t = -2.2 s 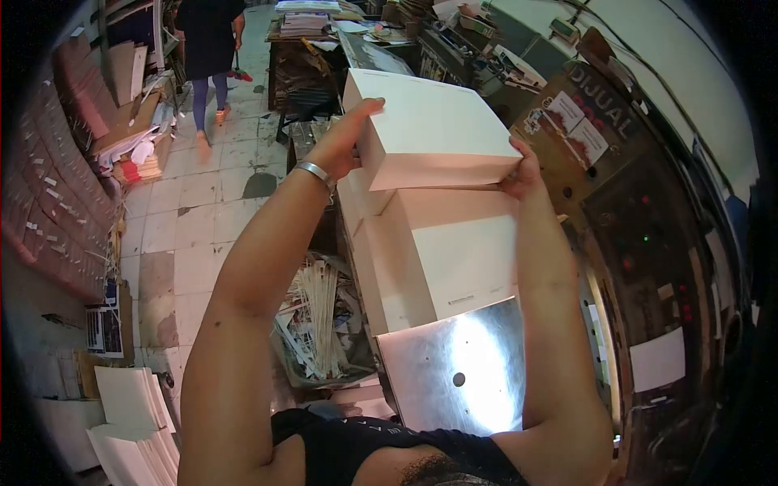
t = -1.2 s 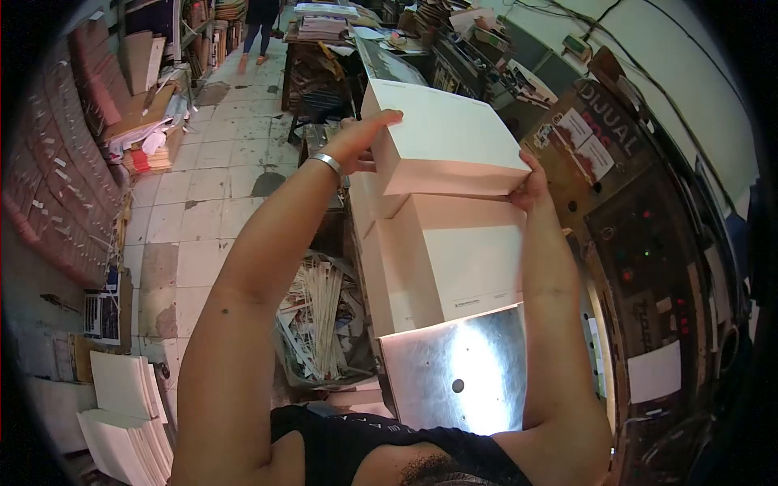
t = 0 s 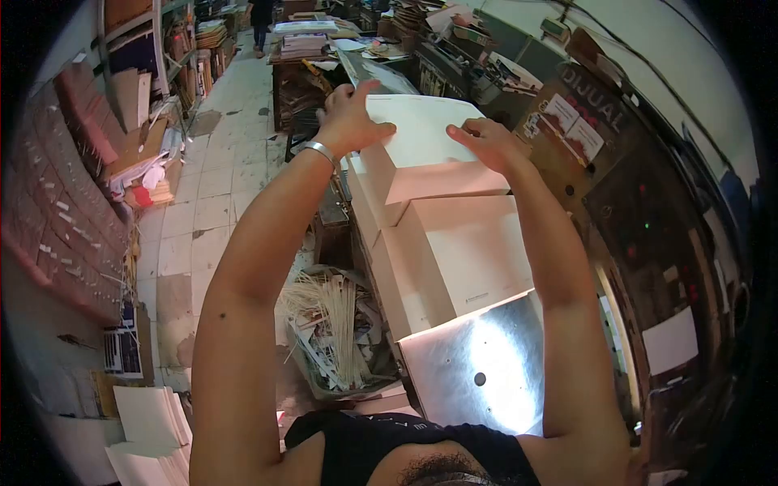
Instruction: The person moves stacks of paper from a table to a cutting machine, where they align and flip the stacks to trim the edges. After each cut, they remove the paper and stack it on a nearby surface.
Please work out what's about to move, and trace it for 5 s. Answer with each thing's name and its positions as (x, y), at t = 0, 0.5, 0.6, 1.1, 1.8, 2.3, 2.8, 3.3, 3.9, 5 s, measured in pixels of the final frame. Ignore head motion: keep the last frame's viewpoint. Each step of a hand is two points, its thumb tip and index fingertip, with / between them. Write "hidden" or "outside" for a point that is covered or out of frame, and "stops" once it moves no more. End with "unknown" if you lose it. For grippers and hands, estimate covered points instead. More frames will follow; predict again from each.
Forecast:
left hand: (388, 128)/(372, 82) (394, 123)/(402, 117) (391, 116)/(399, 115) (387, 103)/(398, 96) (399, 375)/(396, 368) (389, 427)/(390, 426) (414, 422)/(416, 416) (415, 415)/(416, 405) (415, 411)/(412, 400) (439, 440)/(443, 444)
right hand: (447, 131)/(467, 143) (505, 153)/(515, 125) (539, 258)/(562, 216) (540, 392)/(539, 390) (525, 377)/(544, 374) (527, 378)/(545, 374) (526, 375)/(543, 372) (514, 385)/(539, 375) (502, 407)/(531, 394) (503, 407)/(527, 395)

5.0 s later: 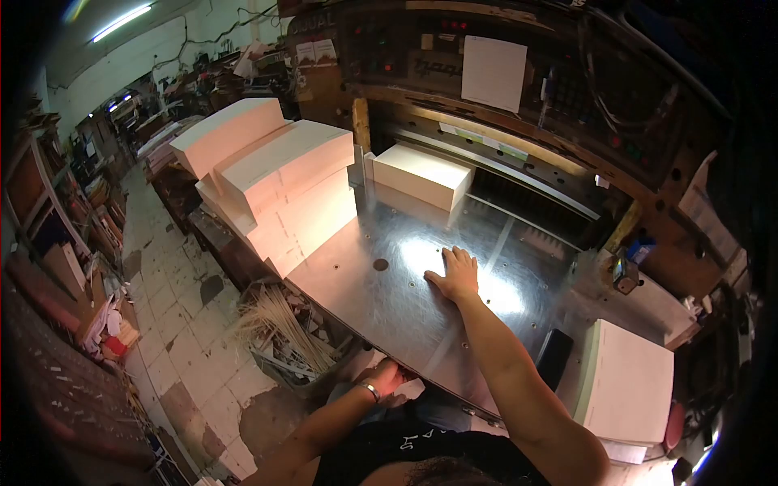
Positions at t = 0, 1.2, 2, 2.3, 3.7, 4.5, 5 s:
thick block of cut white paper: (423, 174) (423, 174) (424, 182) (426, 197) (391, 286) (390, 304) (386, 309)
left hand: (405, 353)/(415, 355) (372, 351)/(388, 357) (375, 279)/(368, 265) (418, 250)/(401, 227) (327, 323)/(341, 319) (324, 328)/(344, 324) (315, 331)/(338, 328)
right hand: (429, 275)/(447, 249) (428, 276)/(450, 245) (433, 233)/(452, 215) (467, 227)/(486, 208) (462, 315)/(481, 284) (479, 290)/(460, 312) (485, 300)/(457, 303)

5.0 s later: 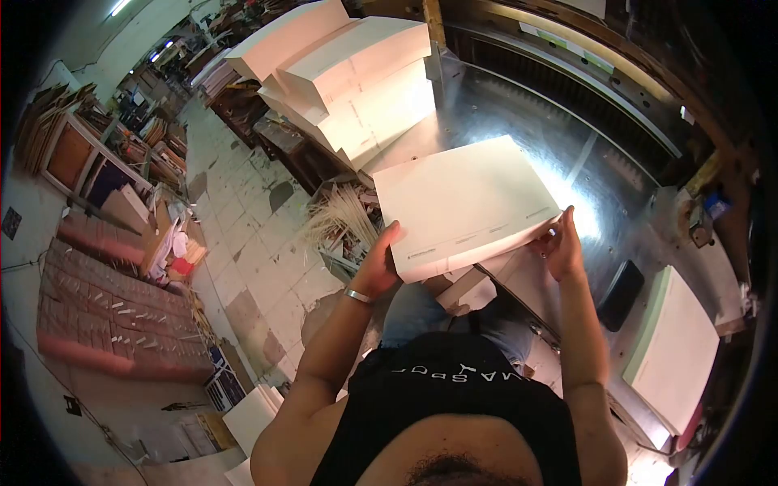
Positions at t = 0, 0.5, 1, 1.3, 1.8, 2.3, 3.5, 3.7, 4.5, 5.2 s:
thick block of cut white paper: (464, 207) (463, 208) (445, 200) (372, 63) (305, 29) (326, 50) (333, 65) (337, 63) (328, 62) (323, 61)
left hand: (390, 222)/(414, 221) (390, 227)/(411, 224) (367, 234)/(387, 223) (275, 107)/(297, 95) (233, 44)/(257, 45) (259, 64)/(280, 68) (202, 104)/(217, 96) (218, 32)/(217, 25) (275, 35)/(274, 13) (277, 35)/(285, 27)
right hand: (569, 208)/(539, 208) (543, 212)/(538, 206) (556, 206)/(545, 187) (539, 28)/(523, 24) outside outside/(393, 7) outside/(391, 7) outside/(393, 11) outside/(381, 9) outside/(395, 11)

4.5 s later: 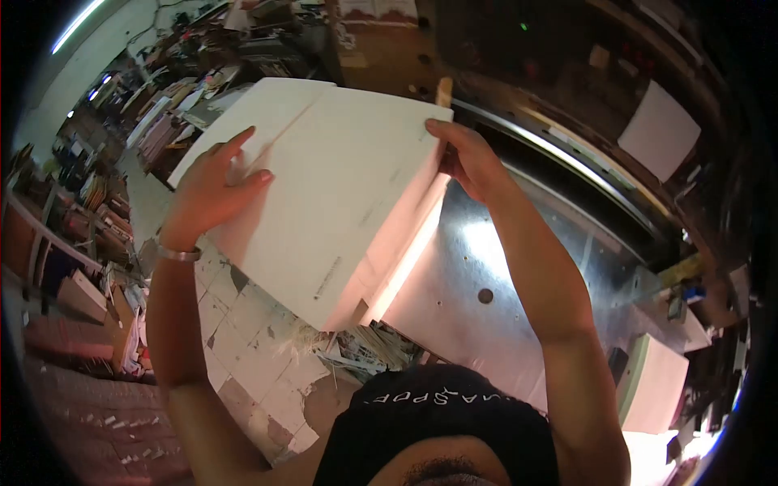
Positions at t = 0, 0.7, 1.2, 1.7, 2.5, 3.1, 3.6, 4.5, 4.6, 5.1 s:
thick block of cut white paper: (334, 200) (329, 194) (354, 192) stops
black smartphone: (611, 374) (611, 374) hidden hidden (316, 75) (282, 125) (282, 125) hidden hidden hidden
left hand: (260, 178)/(248, 127) (260, 170)/(266, 146) (259, 175)/(253, 134) (264, 184)/(249, 139) (264, 184)/(218, 118) (268, 185)/(214, 118) (263, 181)/(218, 117) (281, 217)/(268, 184) (288, 262)/(273, 230) (430, 419)/(437, 412)
right hand: (431, 123)/(421, 129) (432, 121)/(432, 125) (609, 323)/(627, 317) (596, 341)/(622, 331) (340, 102)/(313, 48) (251, 40)/(265, 9) (574, 245)/(571, 216) (651, 408)/(661, 389) (673, 430)/(683, 416) unknown

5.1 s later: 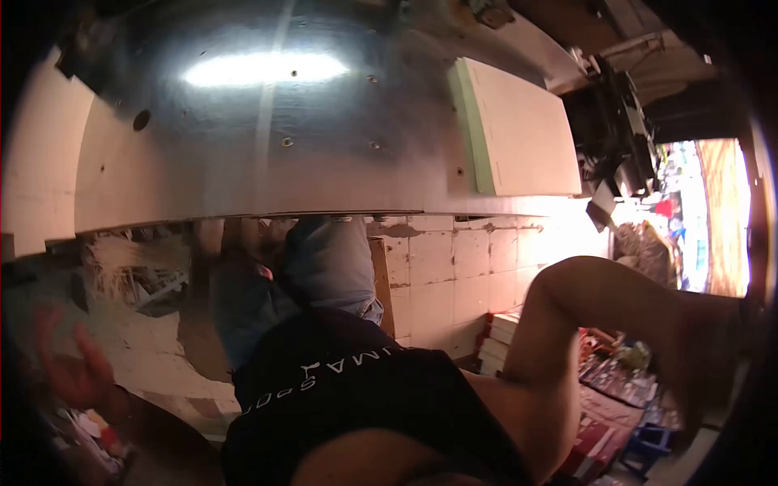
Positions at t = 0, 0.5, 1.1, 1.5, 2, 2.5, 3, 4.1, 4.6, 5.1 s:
stack of large pale paper sheets: (520, 131) (520, 131) (513, 134) (516, 137) (517, 138) (534, 141) (531, 139) (533, 141) (531, 145) (519, 169)
left hand: (73, 324)/(49, 311) (262, 231)/(260, 186) (327, 191)/(326, 162) (321, 185)/(319, 157) (381, 185)/(384, 154) (489, 186)/(522, 156) (492, 184)/(521, 155) (505, 165)/(511, 149) (511, 171)/(517, 158) (508, 166)/(506, 137)
right hand: (684, 224)/(695, 213) (499, 203)/(518, 173) (499, 194)/(516, 165) (503, 196)/(515, 171) (508, 193)/(518, 172) (509, 195)/(517, 177) (516, 188)/(521, 174) (483, 195)/(517, 178) stops

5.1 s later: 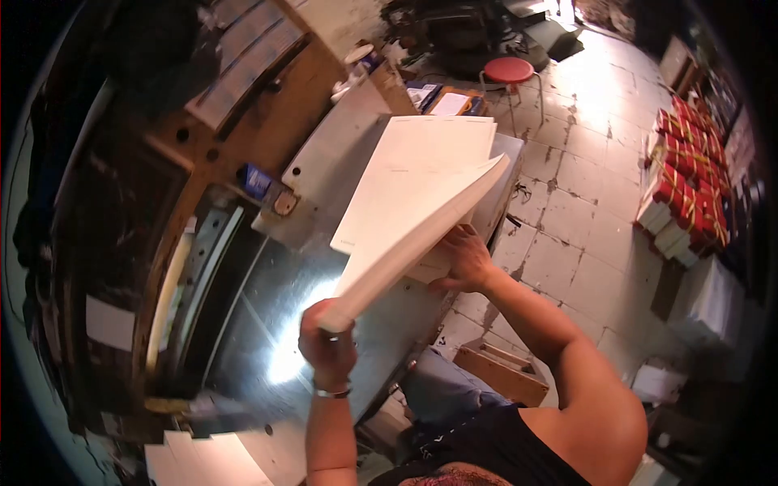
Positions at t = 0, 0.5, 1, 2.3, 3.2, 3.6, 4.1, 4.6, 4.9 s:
stack of large pale paper sheets: (413, 237) (252, 357) (326, 398) (324, 405) (253, 410) (256, 394) (257, 411) (259, 401) (252, 401)
left hand: (349, 317)/(329, 306) (187, 467)/(177, 449) (271, 425)/(281, 419) (285, 417)/(273, 417) (236, 476)/(230, 464) (236, 457)/(235, 444) (241, 475)/(236, 459) (248, 460)/(231, 448) (242, 458)/(232, 447)
right hand: (433, 279)/(430, 237) (361, 311)/(340, 262) (292, 338)/(295, 326) (312, 356)/(321, 343) (317, 331)/(312, 310) (315, 326)/(307, 298) (326, 323)/(315, 307) (322, 326)/(307, 301) (312, 323)/(300, 304)

